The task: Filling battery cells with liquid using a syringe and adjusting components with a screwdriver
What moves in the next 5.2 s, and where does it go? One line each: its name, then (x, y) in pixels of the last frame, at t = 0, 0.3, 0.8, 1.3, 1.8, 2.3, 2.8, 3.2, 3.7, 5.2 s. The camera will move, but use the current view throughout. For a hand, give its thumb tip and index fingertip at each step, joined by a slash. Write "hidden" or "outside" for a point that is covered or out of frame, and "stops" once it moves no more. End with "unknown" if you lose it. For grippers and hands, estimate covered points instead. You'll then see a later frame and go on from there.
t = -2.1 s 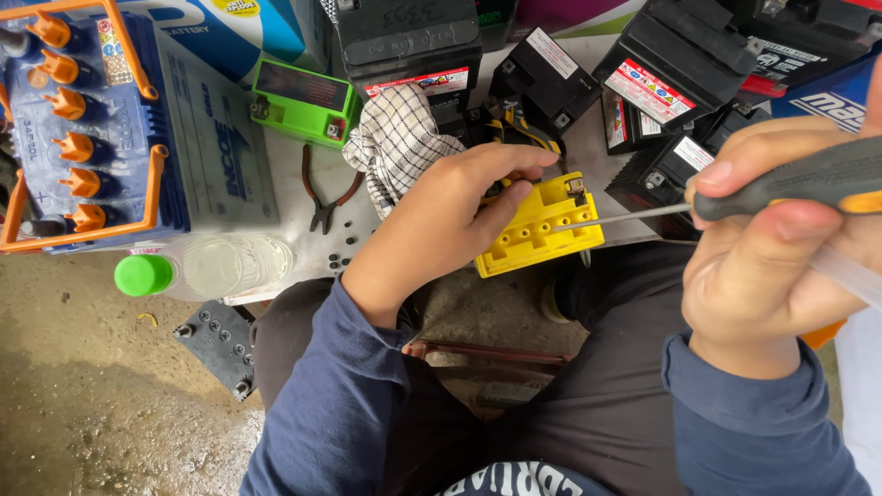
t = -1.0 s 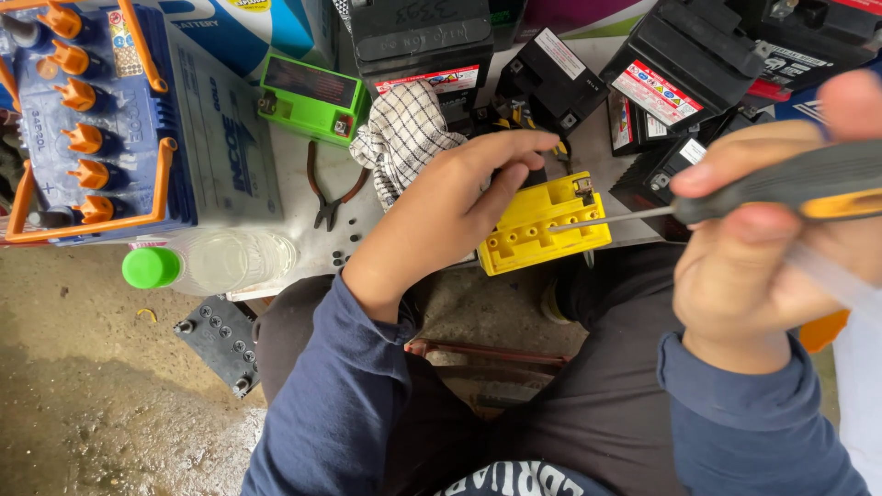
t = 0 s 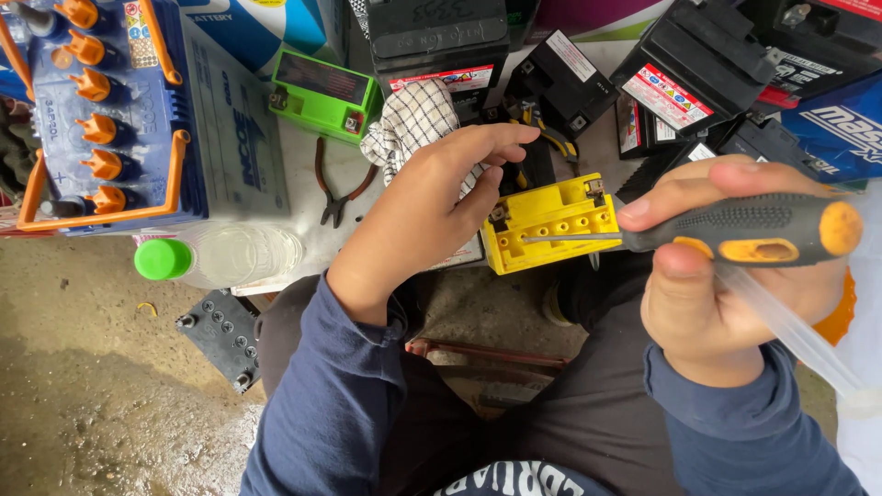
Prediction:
black and orange screwdriver: (696, 231) (699, 225) (696, 228) (664, 238) (591, 193) (453, 195) (461, 214) (453, 174) (478, 176) (501, 185)
clear plastic syringe: (774, 314) (778, 313) (771, 313) (724, 324) (741, 237) (662, 190) (663, 194) (735, 183) (689, 192) (679, 204)
left hand: (491, 172)/(533, 133) (492, 176)/(537, 136) (494, 178)/(538, 139) (511, 186)/(560, 151) (532, 235)/(545, 222) (439, 233)/(439, 223) (435, 252)/(430, 248) (446, 221)/(447, 209) (457, 218)/(459, 199) (458, 233)/(468, 201)
right hand: (677, 240)/(733, 179) (685, 229)/(735, 161) (683, 238)/(733, 165) (638, 256)/(674, 182) (638, 251)/(693, 96) (826, 184)/(622, 228) (804, 167)/(648, 236) outside/(713, 229) (817, 162)/(678, 234) (775, 178)/(649, 243)

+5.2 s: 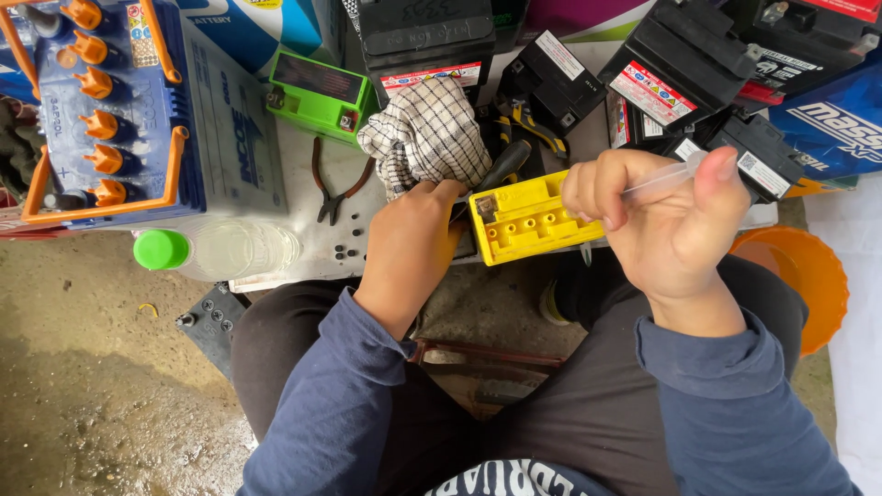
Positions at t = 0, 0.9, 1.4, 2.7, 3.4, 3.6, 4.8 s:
clear plastic syringe: (648, 185) (648, 181) (645, 182) (616, 190) (603, 191) (602, 190) (628, 187)
left hand: (449, 226)/(458, 195) (442, 218)/(457, 205) (438, 219)/(457, 205) (439, 227)/(457, 204) (450, 233)/(459, 194) (449, 231)/(458, 192) (503, 182)/(529, 157)
right hand: (730, 154)/(625, 225) (737, 135)/(609, 113) (725, 141)/(610, 108) (664, 151)/(608, 121) (635, 154)/(605, 130) (626, 156)/(607, 136) (668, 144)/(648, 142)

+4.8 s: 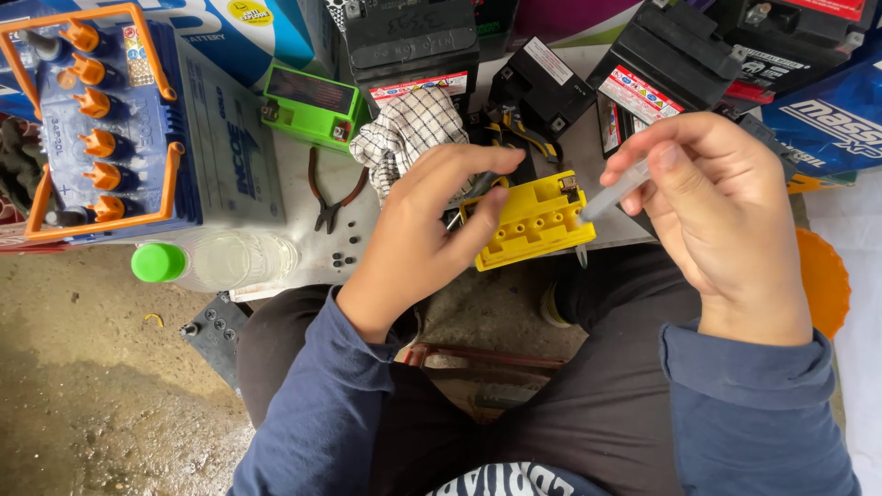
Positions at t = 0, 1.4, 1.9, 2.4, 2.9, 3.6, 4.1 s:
clear plastic syringe: (616, 190) (588, 182) stops
left hand: (491, 188)/(516, 164) (588, 203)/(601, 162) (584, 202)/(603, 151) (587, 202)/(594, 166) (584, 206)/(588, 166) (580, 207)/(582, 166) (576, 205)/(578, 169)
right hand: (654, 147)/(634, 146) (596, 159)/(605, 109) (590, 155)/(614, 128) (603, 159)/(612, 142) (605, 160)/(629, 137) (606, 152)/(629, 130) (610, 145)/(637, 127)

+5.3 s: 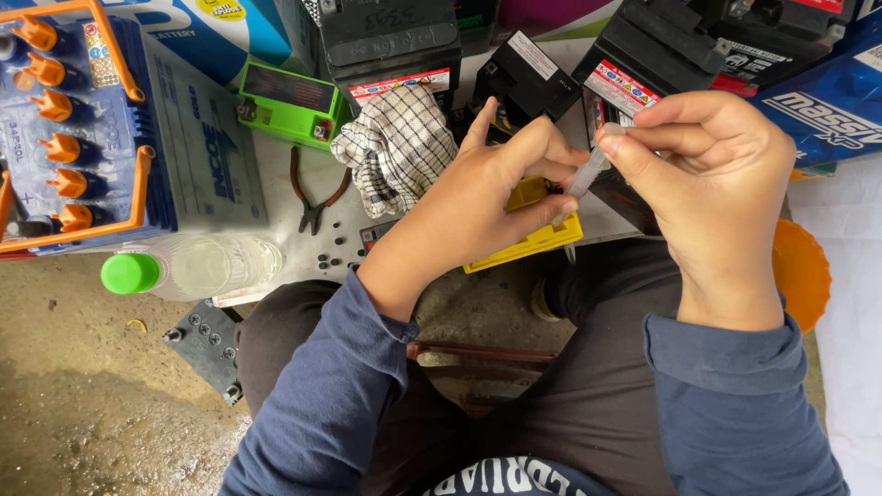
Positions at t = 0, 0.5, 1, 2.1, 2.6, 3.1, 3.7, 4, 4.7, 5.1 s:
clear plastic syringe: (586, 175) (586, 174) (586, 172) (545, 186) (541, 198) (539, 198) (544, 194) (544, 194) (530, 205) (498, 233)
left hand: (568, 205)/(570, 169) (566, 207)/(572, 168) (566, 207)/(572, 167) (540, 215)/(554, 186) (541, 202)/(558, 188) (541, 202)/(558, 188) (542, 204)/(558, 193) (542, 204)/(555, 196) (521, 237)/(536, 199) (501, 253)/(517, 210)
right hand: (609, 135)/(639, 122) (610, 136)/(645, 119) (609, 133)/(641, 118) (555, 170)/(570, 127) (554, 171)/(585, 126) (553, 168)/(594, 126) (559, 160)/(600, 135) (559, 161)/(602, 139) (546, 184)/(589, 147) (520, 221)/(542, 169)

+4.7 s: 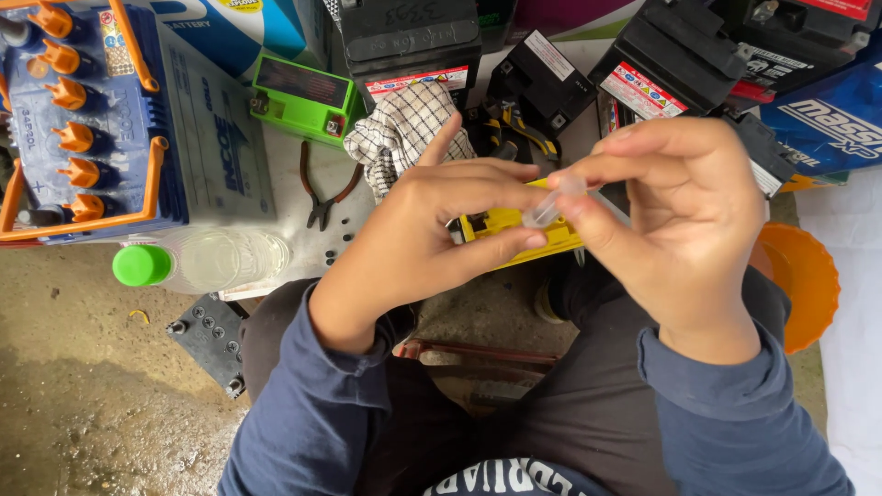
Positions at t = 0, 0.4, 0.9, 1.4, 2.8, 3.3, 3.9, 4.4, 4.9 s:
clear plastic syringe: (547, 208) (514, 235) (510, 247) (515, 249) (513, 248) (514, 247) (515, 247) (515, 247) (534, 215)
left hand: (538, 241)/(554, 203) (516, 255)/(534, 213) (512, 263)/(524, 243) (514, 268)/(527, 250) (507, 263)/(523, 244) (508, 265)/(523, 246) (507, 266)/(523, 244) (509, 266)/(525, 247) (485, 230)/(514, 181)
right hand: (564, 188)/(610, 151) (537, 224)/(563, 173) (537, 242)/(553, 174) (543, 244)/(569, 174) (537, 237)/(570, 196) (538, 236)/(585, 200) (539, 236)/(591, 206) (541, 241)/(588, 183) (535, 216)/(527, 207)

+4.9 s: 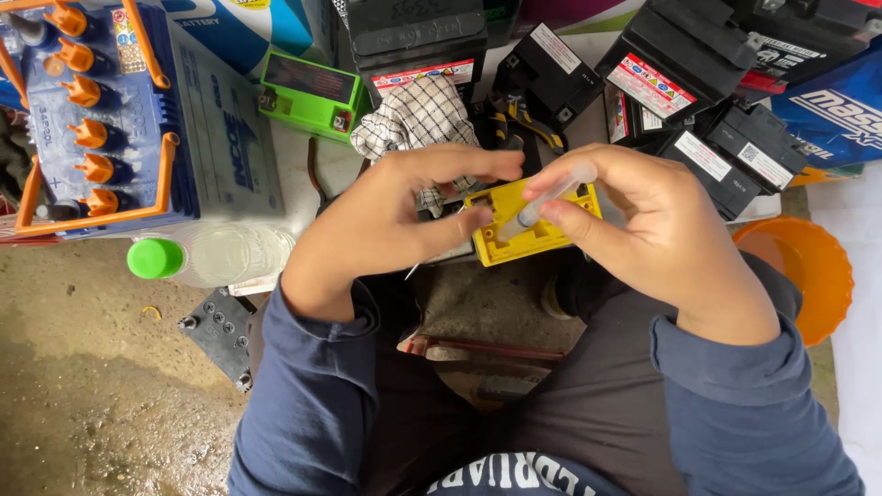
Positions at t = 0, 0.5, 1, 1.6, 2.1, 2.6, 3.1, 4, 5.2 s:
clear plastic syringe: (543, 205) (590, 167) (573, 211) (574, 231) (577, 232) (581, 230) (732, 138) (730, 129) (586, 202)
small yellow battery: (535, 218) (535, 218) (535, 218) (535, 218) (535, 218) (535, 218) (535, 218) (556, 229) (536, 220)
left hand: (493, 220)/(523, 171) (487, 186)/(521, 151) (539, 226)/(561, 186) (554, 250)/(570, 230) (555, 247)/(573, 227) (554, 247)/(573, 227) (525, 309)/(522, 153) (509, 274)/(551, 194) (521, 271)/(507, 141)
right hand: (544, 206)/(535, 197) (606, 157)/(590, 108) (583, 207)/(560, 178) (585, 229)/(570, 223) (592, 231)/(576, 224) (599, 232)/(581, 228) (845, 90)/(791, 95) (831, 93)/(738, 119) (608, 200)/(564, 200)

